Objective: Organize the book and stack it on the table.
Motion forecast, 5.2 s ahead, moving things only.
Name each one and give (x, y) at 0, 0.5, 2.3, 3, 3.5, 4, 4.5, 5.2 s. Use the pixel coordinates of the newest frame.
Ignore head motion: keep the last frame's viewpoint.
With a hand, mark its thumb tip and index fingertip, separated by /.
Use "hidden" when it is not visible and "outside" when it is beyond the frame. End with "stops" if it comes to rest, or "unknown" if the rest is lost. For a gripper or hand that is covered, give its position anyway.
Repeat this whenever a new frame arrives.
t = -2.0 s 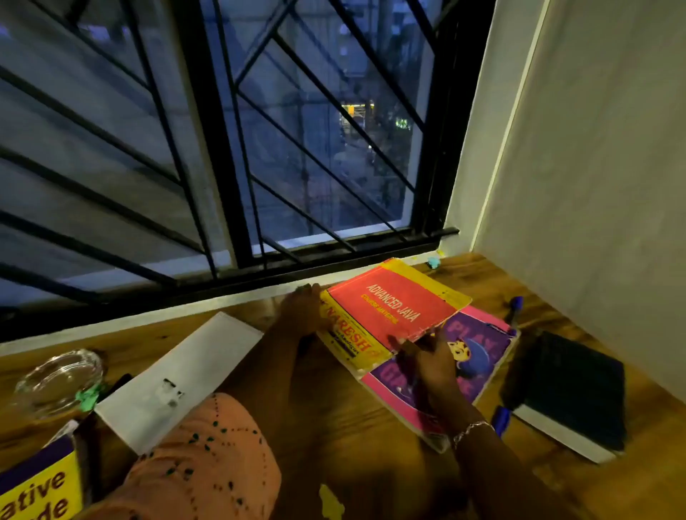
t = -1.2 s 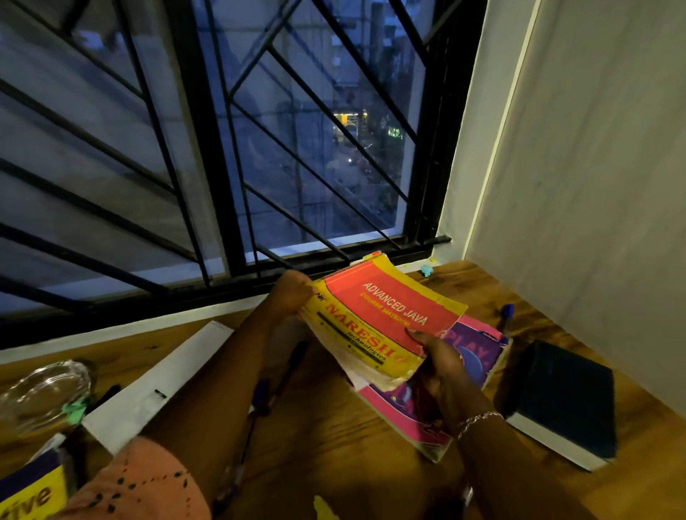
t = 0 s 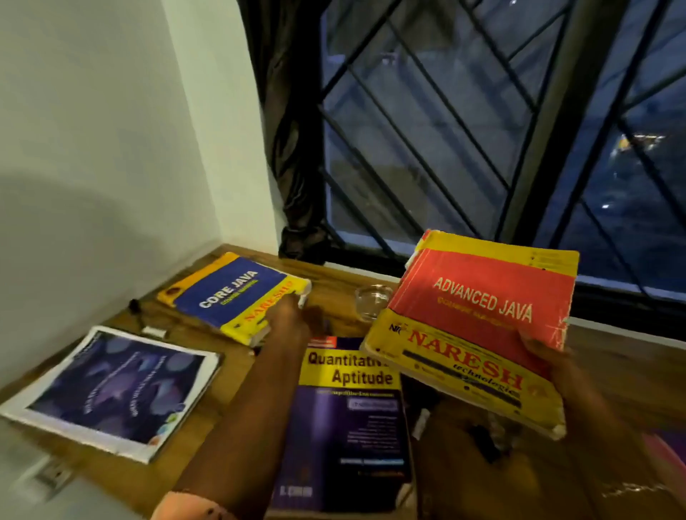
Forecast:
red and yellow Advanced Java book: (477, 322) (384, 320) (469, 429) hidden hidden hidden hidden hidden
blue and yellow Core Java book: (236, 295) (237, 293) (452, 325) (658, 432) outside outside (518, 497) (518, 497)
pink cartoon notebook: (670, 459) (670, 459) (670, 459) (670, 459) (670, 459) (670, 459) (670, 459) outside
left hand: (303, 291)/(308, 293) (241, 310)/(234, 308) (393, 312)/(397, 294) (533, 428)/(516, 384) (547, 464)/(528, 435) (552, 503)/(528, 481) outside/(685, 407) outside
right hand: (518, 334)/(504, 325) (410, 318)/(417, 314) (536, 367)/(517, 365) outside outside outside outside outside

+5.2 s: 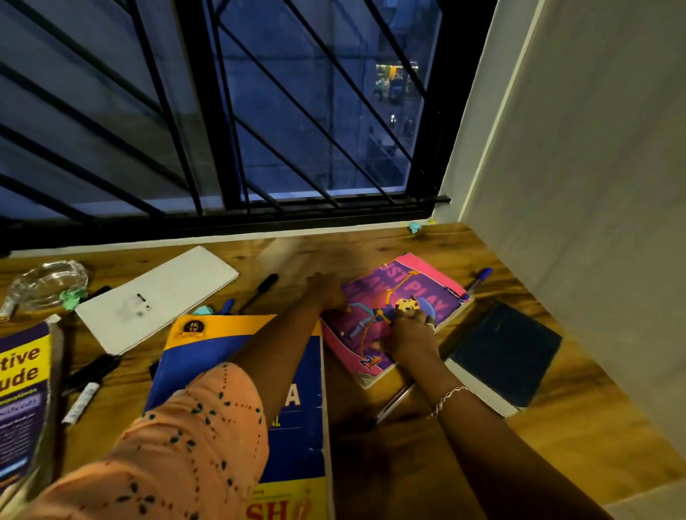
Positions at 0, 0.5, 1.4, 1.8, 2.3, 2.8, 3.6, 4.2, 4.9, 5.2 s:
pink cartoon notebook: (391, 313) (418, 265) (213, 415) (202, 466) outside stops
white and purple patterned notebook: outside outside outside outside outside outside hidden outside (124, 413) (219, 438)
left hand: (352, 310)/(337, 287) (366, 255)/(366, 241) (177, 423)/(177, 399) (174, 476)/(169, 447) (11, 451)/(15, 432) outside outside unknown
right hand: (368, 344)/(397, 315) (396, 293)/(429, 285) (275, 398)/(276, 372) (278, 436)/(297, 423) (219, 440)/(232, 402) outside outside outside (253, 345)/(252, 337) (302, 382)/(304, 377)

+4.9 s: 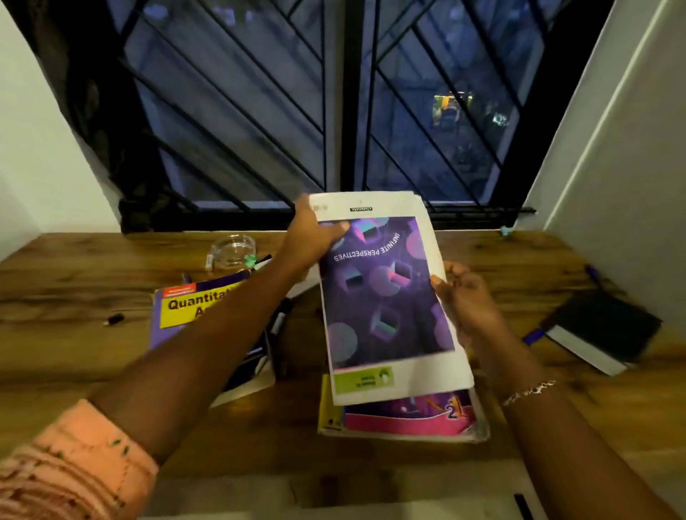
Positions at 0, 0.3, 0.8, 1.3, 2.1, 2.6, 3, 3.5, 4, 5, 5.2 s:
white and purple patterned notebook: (386, 292) (403, 340) (395, 348) (381, 339) stops
purple Quantitative Aptitude book: (204, 327) (204, 327) (204, 327) (204, 327) (220, 330) (288, 246) (472, 271) (514, 352) (528, 420) stops
spiral notepad with black cover and white back: (303, 281) (303, 281) (303, 281) (303, 281) (303, 281) (303, 281) (303, 281) (303, 281) (303, 281) (313, 254) (314, 254)
left hand: (347, 234)/(327, 216) (376, 324)/(358, 297) (364, 326)/(342, 301) (276, 301)/(259, 294) (188, 314)/(184, 317) (268, 214)/(258, 209) (443, 253)/(435, 246) (499, 349)/(495, 336) (514, 320)/(492, 300) (310, 272)/(307, 270) (310, 269)/(307, 269)
right hand: (430, 279)/(424, 276) (444, 321)/(442, 320) (433, 331)/(451, 325) (376, 319)/(380, 300) (267, 363)/(267, 341) (323, 275)/(313, 269) (515, 274)/(508, 264) (549, 346)/(542, 338) (557, 323)/(569, 329) (346, 247)/(349, 247) (345, 246)/(354, 247)

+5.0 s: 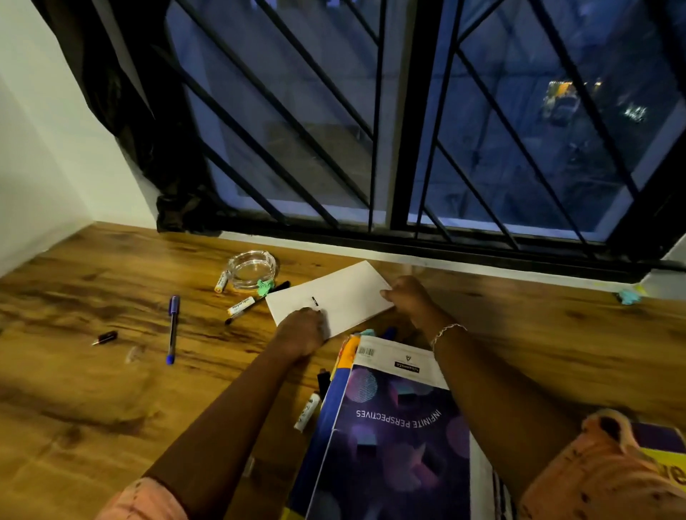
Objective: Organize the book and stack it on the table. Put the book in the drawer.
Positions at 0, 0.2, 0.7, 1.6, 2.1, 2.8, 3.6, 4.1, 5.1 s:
spiral notepad with black cover and white back: (330, 299) (331, 299) (349, 253) outside outside outside stops
thick dark blue book: outside outside outside outside outside outside outside (589, 479) outside
left hand: (323, 321)/(323, 314) (323, 317)/(323, 313) (340, 288)/(328, 256) (557, 496)/(543, 461) outside/(549, 471) outside outside outside/(554, 459) outside
right hand: (380, 290)/(385, 289) (380, 288)/(394, 288) (387, 233)/(390, 234) (674, 484)/(666, 461) outside outside outside outside/(644, 506) outside

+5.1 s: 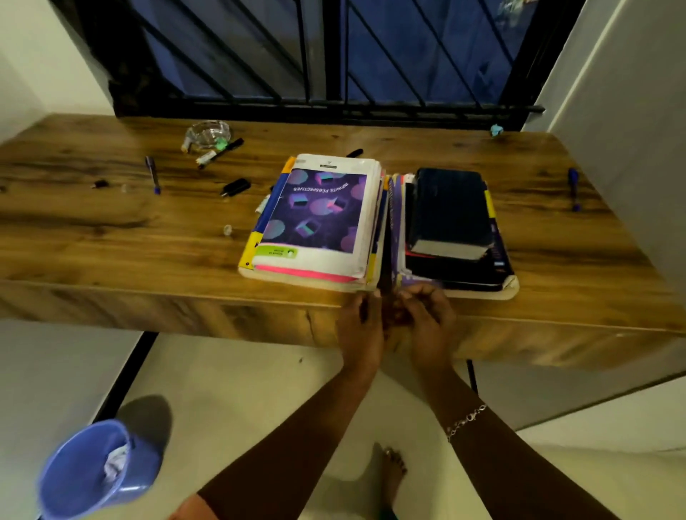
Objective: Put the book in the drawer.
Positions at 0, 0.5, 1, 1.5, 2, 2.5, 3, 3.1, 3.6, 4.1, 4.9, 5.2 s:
blue and yellow Core Java book: (268, 211) (268, 211) (268, 211) (268, 211) (268, 211) (268, 211) (268, 211) (268, 211) (269, 209) (273, 183) (235, 148) (216, 276)
pink cartoon notebook: (305, 274) (305, 274) (305, 274) (305, 274) (305, 274) (305, 274) (305, 274) (305, 274) (304, 275) (310, 253) (312, 266) (322, 415)
white and purple patterned notebook: (318, 214) (318, 214) (318, 214) (318, 214) (318, 214) (318, 214) (318, 214) (318, 214) (319, 216) (327, 206) (322, 170) (330, 271)
wooden drawer: (461, 335) (461, 335) (423, 350) (415, 420) (423, 478) outside outside outside stops
left hand: (374, 290)/(383, 297) (275, 330)/(298, 348) (254, 347)/(292, 355) (368, 391)/(362, 372) (376, 409)/(354, 419) (370, 499)/outside (353, 484)/(355, 486) (331, 400)/(332, 410) (269, 225)/(262, 248) (287, 215)/(282, 223) (252, 207)/(251, 196) (249, 369)/(252, 334)
right hand: (405, 295)/(407, 293) (408, 355)/(410, 347) (413, 378)/(420, 361) (408, 391)/(401, 393) (430, 406)/(439, 421) (421, 514)/outside (399, 517)/outside (391, 468)/(400, 498) (351, 235)/(361, 237) (359, 218)/(364, 219) (375, 211)/(365, 215) (389, 325)/(392, 317)

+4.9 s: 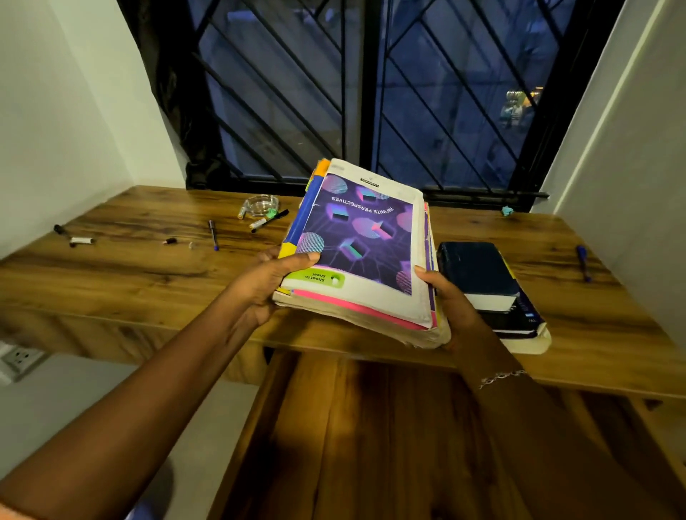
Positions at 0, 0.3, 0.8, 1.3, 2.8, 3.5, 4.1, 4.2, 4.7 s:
blue and yellow Core Java book: (302, 217) (289, 307) (276, 424) (280, 463) (277, 416) stops
pink cartoon notebook: (359, 311) (375, 430) outside outside hidden hidden hidden hidden hidden
white and purple patterned notebook: (362, 236) (365, 327) (345, 455) (337, 505) (336, 467) stops
purple Quantitative Aptitude book: (522, 335) (522, 335) (522, 335) (522, 335) (522, 335) (522, 335) (522, 327) (537, 332) outside
spiral notepad with black cover and white back: (506, 319) (506, 319) (506, 319) (506, 319) (506, 319) (506, 319) (506, 313) (519, 318) outside
thick dark blue book: (478, 272) (478, 272) (478, 272) (478, 272) (478, 272) (478, 272) (492, 261) (503, 261) (548, 417)
left hand: (319, 259)/(313, 252) (318, 384)/(315, 359) outside/(286, 510) outside (371, 403)/(361, 381) (447, 271)/(442, 296) (489, 277)/(468, 288) (496, 283)/(485, 291) (540, 477)/(517, 466)
right hand: (412, 268)/(400, 272) (428, 360)/(430, 355) outside/(396, 506) outside (452, 433)/(460, 407) (542, 276)/(528, 301) (517, 275)/(511, 277) (532, 280)/(524, 281) outside/(567, 438)

